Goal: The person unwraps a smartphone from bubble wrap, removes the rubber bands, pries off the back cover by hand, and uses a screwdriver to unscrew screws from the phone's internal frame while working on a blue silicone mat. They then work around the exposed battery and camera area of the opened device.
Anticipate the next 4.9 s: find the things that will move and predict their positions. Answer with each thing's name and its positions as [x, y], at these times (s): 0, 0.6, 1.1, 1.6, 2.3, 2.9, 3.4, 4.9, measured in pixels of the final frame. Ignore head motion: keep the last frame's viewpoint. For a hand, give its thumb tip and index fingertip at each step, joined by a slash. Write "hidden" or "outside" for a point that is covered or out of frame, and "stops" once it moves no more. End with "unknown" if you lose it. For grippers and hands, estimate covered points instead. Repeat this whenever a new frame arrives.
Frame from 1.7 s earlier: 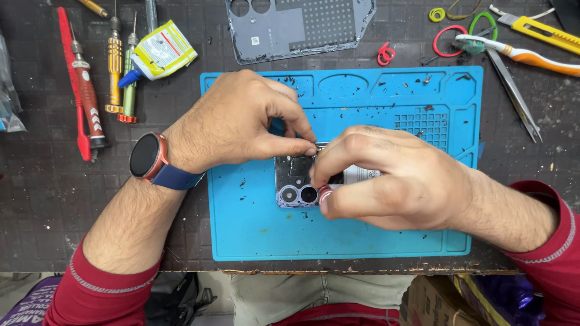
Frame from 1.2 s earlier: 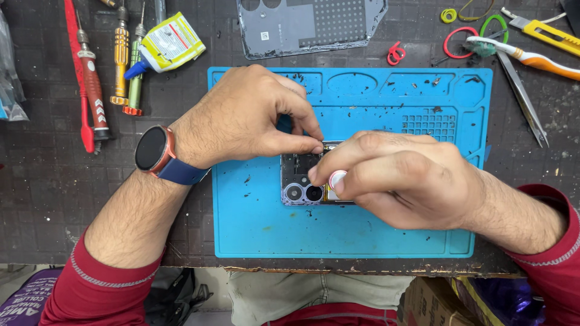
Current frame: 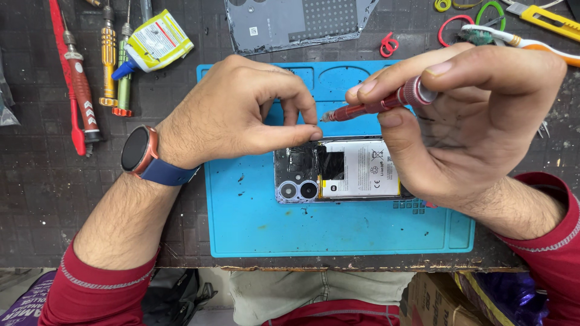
red precision screwdriver: [379, 104] [372, 150] [325, 193] [326, 210] [322, 222] [328, 233] [315, 230] [319, 229]
left hand: [315, 136]/[309, 124] [307, 110]/[307, 101] [294, 86]/[296, 76] [293, 89]/[296, 77] [293, 90]/[297, 78] [309, 108]/[309, 97] [316, 124]/[308, 122] [313, 128]/[302, 128]
right hand: [389, 98]/[452, 65] [373, 150]/[405, 121] [327, 202]/[331, 187] [323, 222]/[325, 206] [333, 242]/[319, 233] [337, 249]/[328, 245] [334, 239]/[320, 239] [331, 238]/[317, 233]

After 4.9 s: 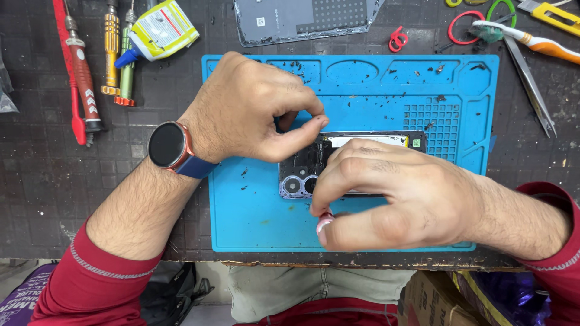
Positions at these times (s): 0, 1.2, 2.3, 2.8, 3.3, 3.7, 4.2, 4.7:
red precision screwdriver: [324, 224] [402, 103] [322, 204] [318, 211] [314, 227] [309, 247] [304, 238] [311, 238]
left hand: [318, 122]/[308, 122] [305, 125]/[322, 116] [304, 75]/[308, 67] [304, 78]/[306, 67] [329, 101]/[323, 52] [326, 106]/[323, 54] [320, 104]/[320, 56] [321, 104]/[320, 62]
right hand: [336, 234]/[324, 228] [408, 105]/[473, 63] [330, 212]/[330, 199] [323, 219]/[323, 206] [312, 238]/[311, 237] [311, 255]/[307, 265] [306, 244]/[305, 254] [308, 243]/[311, 254]

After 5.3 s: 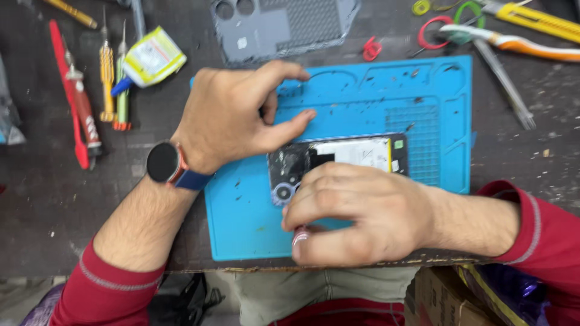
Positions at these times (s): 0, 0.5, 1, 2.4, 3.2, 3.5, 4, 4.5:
red precision screwdriver: [300, 237] [305, 230] [299, 231] [303, 218] [364, 111] [372, 88] [372, 89] [337, 164]
left hand: [308, 115]/[301, 82] [308, 116]/[299, 94] [308, 116]/[298, 96] [311, 118]/[301, 95] [294, 110]/[303, 97] [299, 112]/[304, 100] [299, 105]/[299, 101] [292, 86]/[290, 79]
right hand: [304, 245]/[300, 250] [305, 247]/[297, 241] [308, 250]/[300, 241] [304, 229]/[306, 225] [373, 112]/[411, 81] [384, 85]/[431, 65] [384, 90]/[435, 69] [341, 163]/[371, 144]

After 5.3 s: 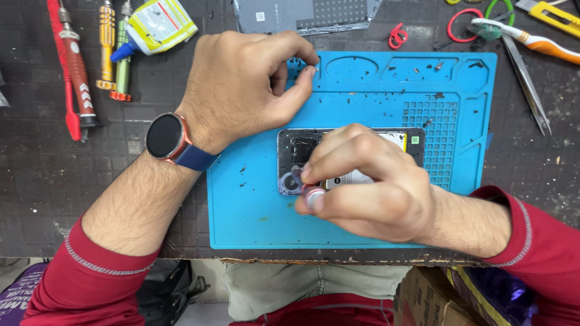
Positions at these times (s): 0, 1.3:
right hand: [300, 204]/[318, 197] [293, 192]/[297, 196]

